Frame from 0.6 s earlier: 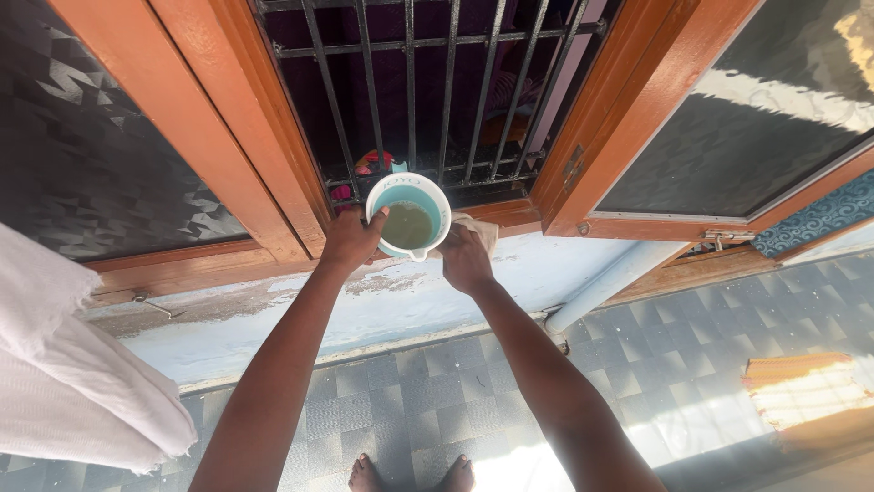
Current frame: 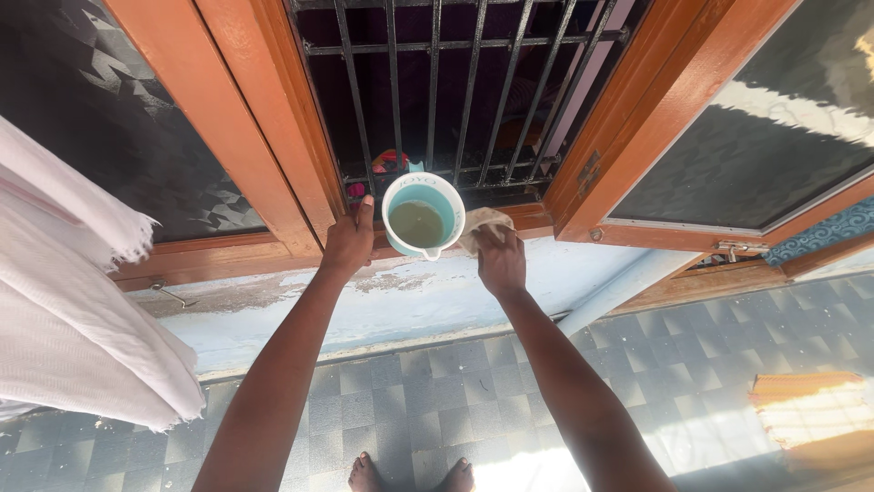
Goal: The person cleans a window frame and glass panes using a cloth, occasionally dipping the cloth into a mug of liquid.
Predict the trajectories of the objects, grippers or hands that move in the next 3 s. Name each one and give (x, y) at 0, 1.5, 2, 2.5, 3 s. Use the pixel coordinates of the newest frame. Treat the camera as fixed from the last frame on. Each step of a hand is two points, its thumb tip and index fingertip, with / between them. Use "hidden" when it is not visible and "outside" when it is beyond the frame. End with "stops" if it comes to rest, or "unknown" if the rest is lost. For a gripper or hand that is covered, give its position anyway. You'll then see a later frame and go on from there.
teal mug with white rim: (422, 215) (427, 206) (469, 197) (519, 164) (497, 193)
beige cleaning cloth: (485, 225) (507, 235) (505, 246) (503, 255) (494, 269)
left hand: (369, 198)/(369, 221) (392, 208)/(391, 206) (425, 195)/(426, 189) (484, 165)/(480, 168) (469, 191)/(464, 191)
right hand: (485, 245)/(482, 227) (517, 237)/(517, 227) (515, 237)/(515, 229) (519, 244)/(519, 234) (516, 249)/(514, 241)

